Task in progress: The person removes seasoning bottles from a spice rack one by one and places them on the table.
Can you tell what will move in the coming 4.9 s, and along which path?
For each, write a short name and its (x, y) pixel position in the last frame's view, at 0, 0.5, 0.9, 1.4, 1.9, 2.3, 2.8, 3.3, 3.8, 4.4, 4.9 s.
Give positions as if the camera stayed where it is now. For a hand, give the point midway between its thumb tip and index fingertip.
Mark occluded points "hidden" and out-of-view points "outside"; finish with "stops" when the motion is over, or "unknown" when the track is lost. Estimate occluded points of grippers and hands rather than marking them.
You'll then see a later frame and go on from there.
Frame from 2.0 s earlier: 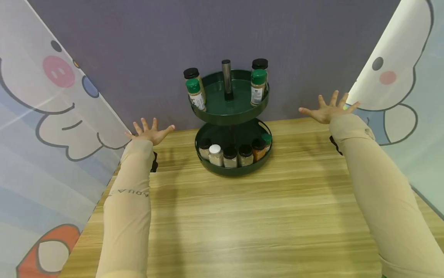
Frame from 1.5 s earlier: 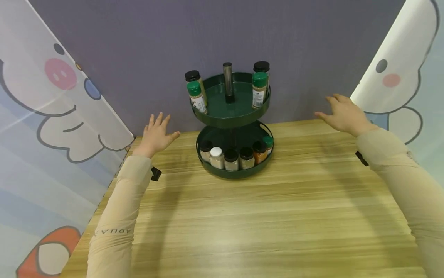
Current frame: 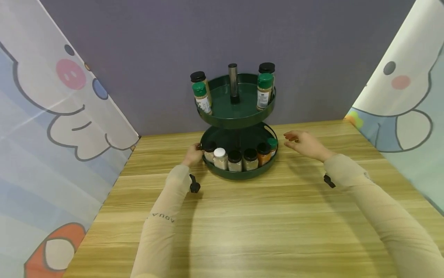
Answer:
small green-capped bottle of red spice: (272, 146) (272, 146) (271, 147) (272, 146) (272, 144) (274, 139) (281, 135) (292, 134) (300, 137) (303, 142) (304, 143)
right hand: (286, 138) (274, 142) (269, 144) (270, 144) (271, 140) (274, 133) (282, 126) (294, 125) (303, 129) (306, 134) (306, 136)

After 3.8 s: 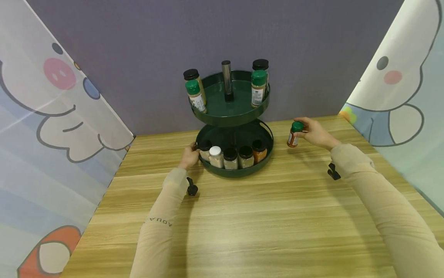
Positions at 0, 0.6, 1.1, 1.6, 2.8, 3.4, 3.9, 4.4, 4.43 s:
small green-capped bottle of red spice: (295, 134) (298, 139) (298, 140) stops
right hand: (297, 126) (301, 131) (301, 132) (301, 133) (303, 134) (301, 120) (280, 126) (260, 145) (260, 146)

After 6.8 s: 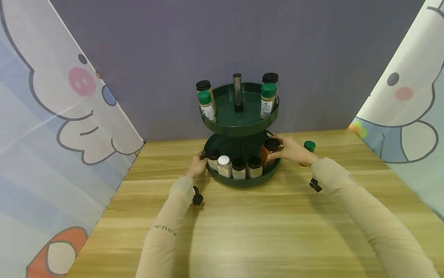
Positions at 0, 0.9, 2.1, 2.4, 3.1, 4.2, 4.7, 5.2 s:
black-capped jar of orange spice: (269, 153) (291, 148) (309, 159) stops
right hand: (269, 149) (292, 145) (313, 154) (314, 156) (314, 157) (316, 154) (316, 139) (293, 142)

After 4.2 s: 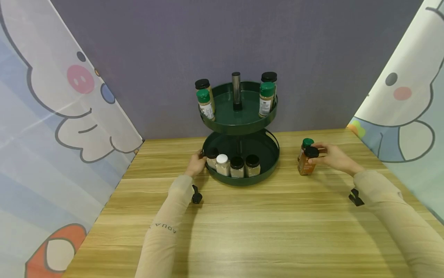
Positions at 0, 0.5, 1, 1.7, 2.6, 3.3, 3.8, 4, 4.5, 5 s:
black-capped jar of brownish spice: (253, 166) (253, 166) (253, 166) (253, 166) (253, 166) (253, 166) (253, 165) (253, 164) (257, 160) (269, 148)
right hand: (314, 153) (314, 138) (291, 141) (271, 152) (253, 163) (250, 167) (251, 166) (251, 165) (256, 158) (268, 143)

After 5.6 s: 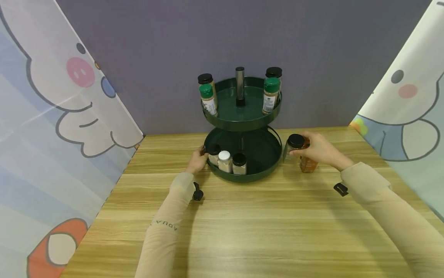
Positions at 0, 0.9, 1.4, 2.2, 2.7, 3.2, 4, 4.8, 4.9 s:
black-capped jar of brownish spice: (293, 149) (302, 166) (306, 168) (314, 167) (316, 165) stops
right hand: (295, 146) (306, 164) (310, 166) (319, 165) (321, 162) (322, 160) (322, 159) (321, 151) (320, 149)

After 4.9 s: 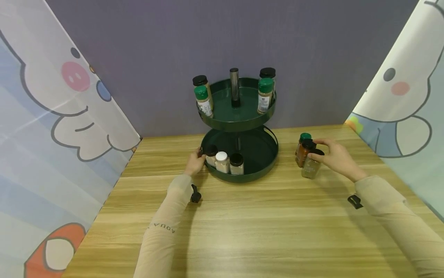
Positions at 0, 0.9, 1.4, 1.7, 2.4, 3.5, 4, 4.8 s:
black-capped jar of pale gray seasoning: (237, 164) (237, 164) (237, 164) (236, 164) (236, 164) (241, 160) (267, 145) (296, 156)
right hand: (315, 148) (264, 154) (241, 162) (235, 165) (235, 168) (240, 162) (268, 144) (300, 159)

